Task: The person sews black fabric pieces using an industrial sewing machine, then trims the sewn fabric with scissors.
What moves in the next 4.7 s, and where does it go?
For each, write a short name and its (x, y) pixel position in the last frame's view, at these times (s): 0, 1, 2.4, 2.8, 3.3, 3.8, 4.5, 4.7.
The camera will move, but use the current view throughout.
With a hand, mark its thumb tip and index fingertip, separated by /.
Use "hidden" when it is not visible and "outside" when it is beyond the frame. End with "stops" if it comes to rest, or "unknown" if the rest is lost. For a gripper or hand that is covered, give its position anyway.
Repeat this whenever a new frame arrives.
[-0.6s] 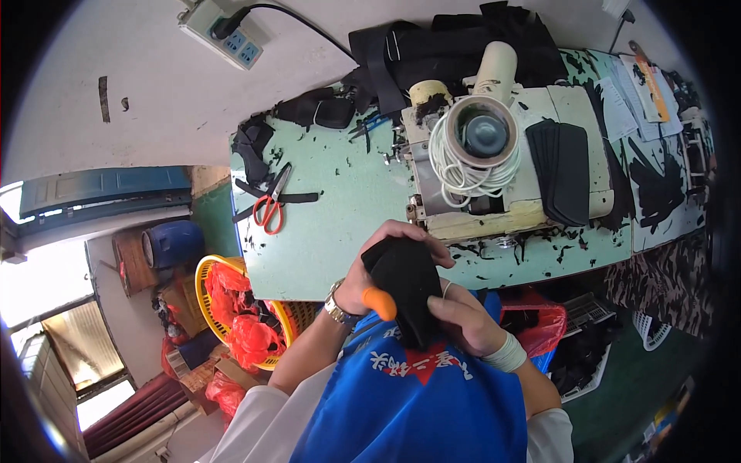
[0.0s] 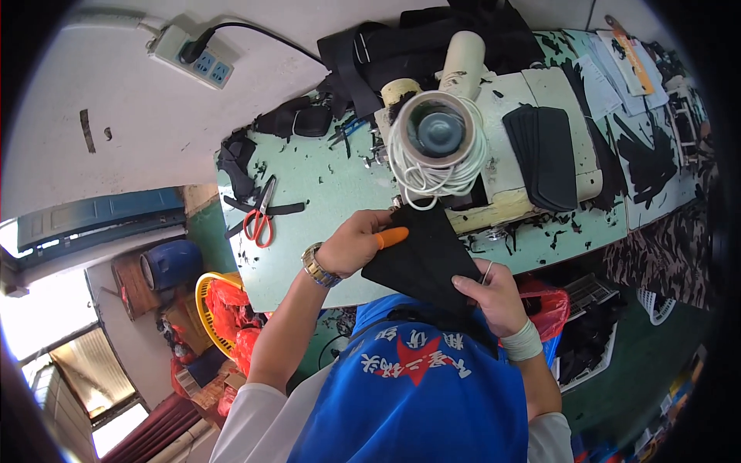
stack of black fabric pieces: (425, 260) (450, 251) (447, 263) (467, 290) (429, 263) (440, 258) (450, 253) (452, 253)
thin pale rubber band: (487, 271) hidden (500, 348) (491, 314) (480, 277) (485, 271) (492, 271) (493, 272)
left hand: (405, 234)/(413, 227) (409, 241)/(414, 231) (446, 293)/(490, 248) (414, 279)/(427, 216) (409, 245)/(414, 210) (400, 228)/(412, 225) (407, 223)/(412, 227) (402, 232)/(417, 233)
right hand: (459, 280)/(450, 270) (474, 273)/(472, 256) (463, 321)/(458, 311) (496, 267)/(474, 246) (454, 284)/(439, 278) (462, 271)/(446, 268) (465, 273)/(453, 267) (468, 273)/(459, 269)

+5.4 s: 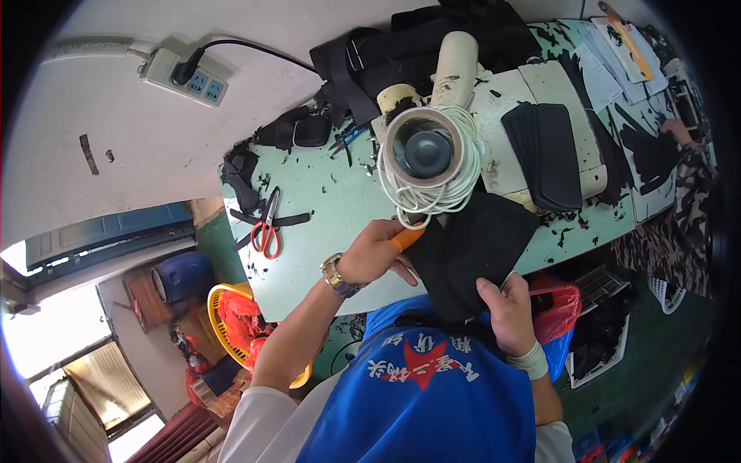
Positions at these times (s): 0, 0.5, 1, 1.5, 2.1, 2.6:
stack of black fabric pieces: (469, 255) (481, 249) (412, 294) (397, 311) (372, 326) (371, 354)
stack of black fabric pieces: (544, 154) (544, 154) (539, 176) (401, 295) hidden hidden
thin pale rubber band: (502, 285) (504, 292) (584, 226) (439, 312) (398, 323) (408, 361)
left hand: (410, 239)/(417, 227) (465, 273)/(471, 247) (392, 308)/(430, 269) (386, 333)/(384, 263) (367, 330)/(361, 292) (367, 364)/(371, 337)
right hand: (479, 281)/(472, 274) (475, 300)/(484, 283) (557, 220)/(549, 194) (412, 324)/(429, 274) (383, 313)/(401, 282) (365, 363)/(401, 334)

